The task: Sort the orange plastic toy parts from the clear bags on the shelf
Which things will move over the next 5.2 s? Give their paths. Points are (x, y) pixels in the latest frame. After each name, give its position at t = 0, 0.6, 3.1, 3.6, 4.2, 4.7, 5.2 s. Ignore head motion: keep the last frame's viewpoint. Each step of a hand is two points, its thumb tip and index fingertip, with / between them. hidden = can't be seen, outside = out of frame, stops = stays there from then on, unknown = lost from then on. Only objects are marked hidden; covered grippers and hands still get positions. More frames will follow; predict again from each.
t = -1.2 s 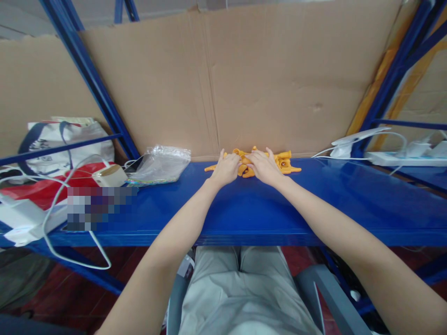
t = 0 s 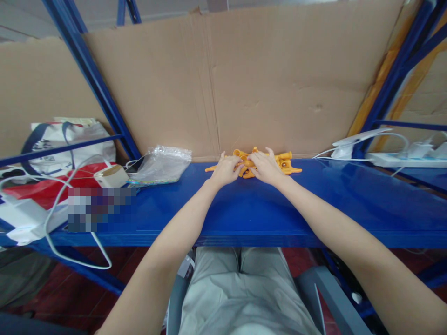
left hand: (241, 165)/(242, 166) (241, 166)/(241, 168) (197, 172)/(202, 167) (194, 172)/(198, 166) (192, 171)/(196, 165) (199, 169)/(204, 162) (214, 173)/(219, 172)

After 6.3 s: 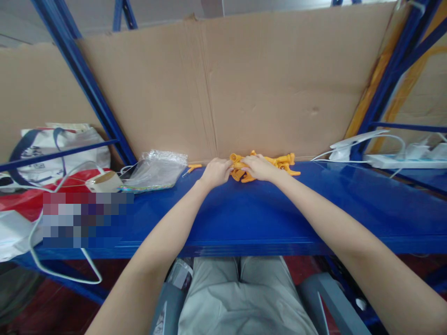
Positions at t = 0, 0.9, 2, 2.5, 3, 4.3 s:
left hand: (230, 168)/(231, 168) (213, 166)/(211, 168) (213, 166)/(212, 168) (205, 169)/(211, 169) (207, 173)/(210, 171) (196, 174)/(201, 170)
right hand: (242, 168)/(241, 165) (300, 166)/(304, 164) (301, 168)/(300, 166) (295, 168)/(294, 166) (299, 164)/(295, 164) (301, 166)/(298, 167)

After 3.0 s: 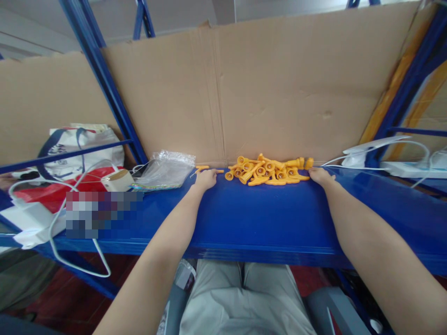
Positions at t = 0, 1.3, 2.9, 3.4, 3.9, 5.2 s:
orange toy stick with spring: (217, 171) (209, 169) (210, 169) hidden hidden (208, 170)
orange toy stick with spring: hidden hidden hidden hidden (296, 158) (244, 164)
orange bell-shaped toy cap: hidden hidden hidden (292, 159) (279, 155) (257, 155)
left hand: (214, 175)/(217, 173) (203, 175)/(208, 172) (207, 170)/(209, 165) (214, 168)/(218, 163) (216, 166)/(222, 162) (242, 169)/(246, 164)
right hand: (308, 168)/(305, 168) (311, 171)/(307, 172) (296, 174)/(294, 175) (294, 169)/(293, 170) (296, 161)/(292, 159) (242, 165)/(244, 165)

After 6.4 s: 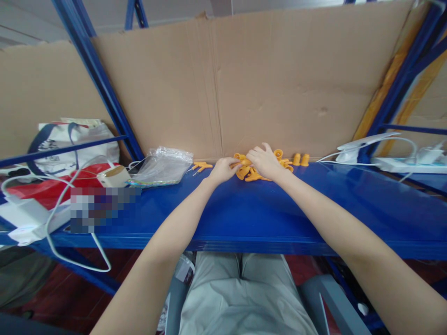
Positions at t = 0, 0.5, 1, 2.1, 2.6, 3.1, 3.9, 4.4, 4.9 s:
orange toy stick with spring: (241, 163) (238, 164) (239, 162) (219, 159) (219, 159) (210, 158) (198, 166) stops
left hand: (240, 165)/(242, 165) (244, 166)/(242, 170) (245, 165)/(242, 168) (224, 161)/(221, 159) (226, 162)/(221, 160) (212, 160)/(212, 155) (205, 172)/(205, 167) (203, 175)/(207, 169) (202, 169)/(205, 165)
right hand: (250, 161)/(247, 162) (252, 157)/(245, 160) (254, 156)/(247, 159) (311, 169)/(309, 168) (306, 167)/(306, 166) stops

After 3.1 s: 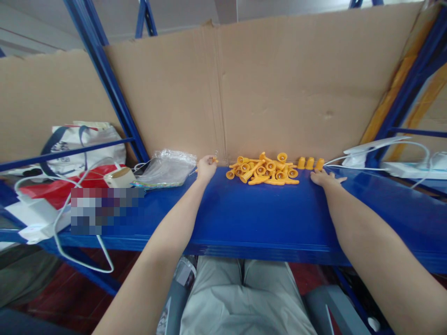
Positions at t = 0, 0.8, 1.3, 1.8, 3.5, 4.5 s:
orange toy stick with spring: (214, 161) (202, 168) (202, 169) (202, 166) hidden (198, 170)
orange toy stick with spring: hidden hidden hidden hidden (291, 166) (280, 144)
left hand: (216, 162)/(215, 157) (208, 175)/(208, 170) (206, 177)/(210, 171) (205, 172)/(208, 167) (209, 162)/(212, 161) (226, 158)/(234, 150)
right hand: (311, 169)/(314, 169) (311, 170)/(313, 168) (311, 170)/(314, 170) (310, 170)/(312, 170) (284, 168)/(286, 168) (284, 152)/(284, 146)

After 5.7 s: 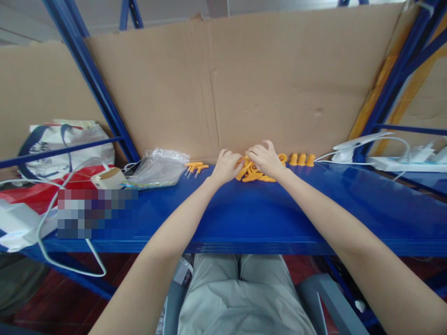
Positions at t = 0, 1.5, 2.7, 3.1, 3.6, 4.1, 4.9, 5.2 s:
orange toy stick with spring: (242, 161) (237, 164) (232, 165) (228, 162) (224, 160) (222, 154) (202, 154) (200, 161)
orange bell-shaped toy cap: hidden (249, 158) (250, 155) (279, 144) (297, 163) stops
left hand: (242, 161)/(242, 164) (250, 157)/(242, 166) (242, 160)/(238, 165) (235, 156)/(232, 161) (229, 156)/(227, 161) (228, 155)/(225, 159) (209, 165)/(207, 156) (207, 172)/(206, 163)
right hand: (252, 157)/(244, 156) (251, 158)/(245, 155) (252, 158)/(245, 155) (276, 146)/(276, 142) (293, 166)/(297, 167) (298, 168)/(298, 170) (297, 170)/(293, 169) (297, 170)/(294, 170)

